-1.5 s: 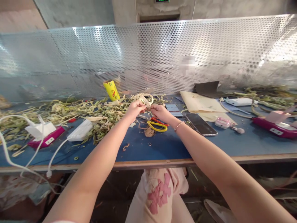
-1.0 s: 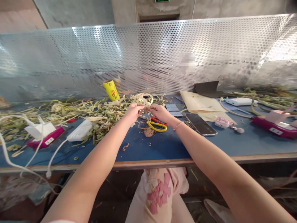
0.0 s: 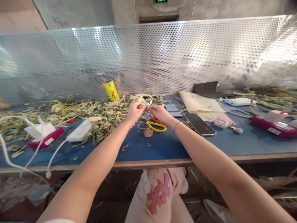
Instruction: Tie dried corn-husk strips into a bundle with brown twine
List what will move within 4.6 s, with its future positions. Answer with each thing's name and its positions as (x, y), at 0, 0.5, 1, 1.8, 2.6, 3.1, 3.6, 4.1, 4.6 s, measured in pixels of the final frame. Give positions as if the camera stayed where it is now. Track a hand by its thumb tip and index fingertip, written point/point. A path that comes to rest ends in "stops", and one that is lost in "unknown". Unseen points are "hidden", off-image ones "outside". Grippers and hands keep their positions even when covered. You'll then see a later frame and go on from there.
left hand: (146, 107)/(145, 108) (146, 107)/(145, 107) (147, 106)/(147, 107) (146, 106)/(146, 105) (148, 106)/(147, 105) (146, 105)/(146, 103) (143, 105)/(145, 107) (147, 104)/(146, 106) (152, 109)/(151, 107)

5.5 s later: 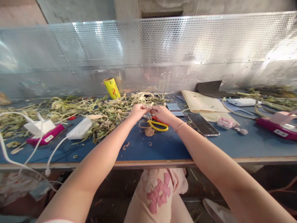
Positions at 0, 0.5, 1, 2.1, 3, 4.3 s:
left hand: (153, 108)/(146, 112) (153, 108)/(149, 109) (151, 109)/(149, 110) (149, 108)/(147, 110) (144, 101)/(142, 106) (151, 107)/(147, 108)
right hand: (152, 110)/(150, 115) (151, 109)/(150, 112) (153, 109)/(152, 114) (154, 107)/(154, 99) (153, 107)/(157, 109) (152, 108)/(152, 110)

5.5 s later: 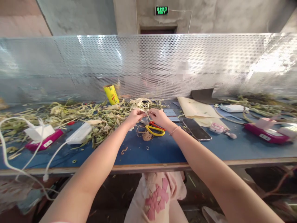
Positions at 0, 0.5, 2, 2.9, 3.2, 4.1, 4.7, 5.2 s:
left hand: (148, 115)/(146, 115) (146, 113)/(145, 115) (149, 110)/(145, 113) (146, 108)/(143, 112) stops
right hand: (150, 115)/(149, 117) (153, 111)/(149, 108) (152, 114)/(149, 115) (150, 113)/(149, 116) (151, 111)/(149, 113) (154, 113)/(151, 115) stops

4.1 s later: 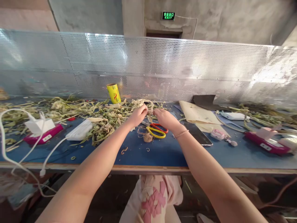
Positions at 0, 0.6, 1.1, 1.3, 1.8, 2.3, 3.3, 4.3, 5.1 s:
left hand: (148, 111)/(146, 114) (147, 110)/(146, 114) (148, 111)/(148, 112) (149, 111)/(148, 111) (149, 110)/(150, 110) (149, 111)/(150, 111) (148, 110)/(143, 106) (144, 107)/(140, 104) (150, 109)/(148, 111)
right hand: (156, 114)/(153, 117) (155, 115)/(153, 119) (156, 113)/(154, 117) (156, 113)/(154, 116) (154, 112)/(153, 116) (153, 114)/(149, 115) (155, 112)/(154, 115) (151, 115)/(152, 116) (151, 117)/(150, 118)

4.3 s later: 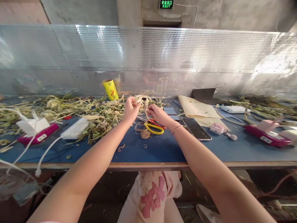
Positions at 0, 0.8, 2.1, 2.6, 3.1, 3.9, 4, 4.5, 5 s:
left hand: (141, 103)/(136, 100) (147, 105)/(145, 107) (147, 107)/(145, 109) (152, 111)/(146, 111) (155, 114)/(148, 113) (149, 110)/(147, 111) (149, 110)/(147, 111) (148, 111)/(148, 110) (153, 113)/(151, 114)
right hand: (148, 111)/(149, 112) (148, 114)/(147, 114) (150, 109)/(149, 110) (149, 108)/(153, 110) (152, 106)/(155, 109) (153, 105)/(155, 108) (153, 104)/(155, 107) (151, 106)/(152, 109) (153, 105)/(153, 109)

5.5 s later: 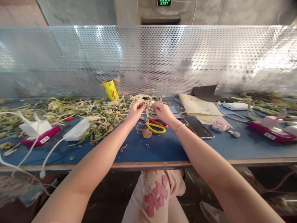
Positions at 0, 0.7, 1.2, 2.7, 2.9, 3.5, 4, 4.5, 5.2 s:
bundle of dried corn-husk strips: (147, 105) (147, 104) (146, 103) (144, 104) (143, 104) (140, 104) (142, 104) (147, 103) (148, 103)
left hand: (147, 104)/(146, 104) (151, 107)/(150, 104) (148, 103)/(146, 104) (145, 99)/(141, 104) (142, 98)/(139, 103) (138, 97)/(136, 105) (138, 95)/(138, 103) (143, 95)/(142, 98) (143, 95)/(143, 99)
right hand: (152, 107)/(154, 112) (153, 105)/(154, 110) (148, 112)/(151, 97) (146, 108)/(144, 103) (143, 110)/(141, 103) (141, 111)/(141, 114) (147, 105)/(149, 107) (153, 99)/(152, 100) (159, 96)/(154, 101)

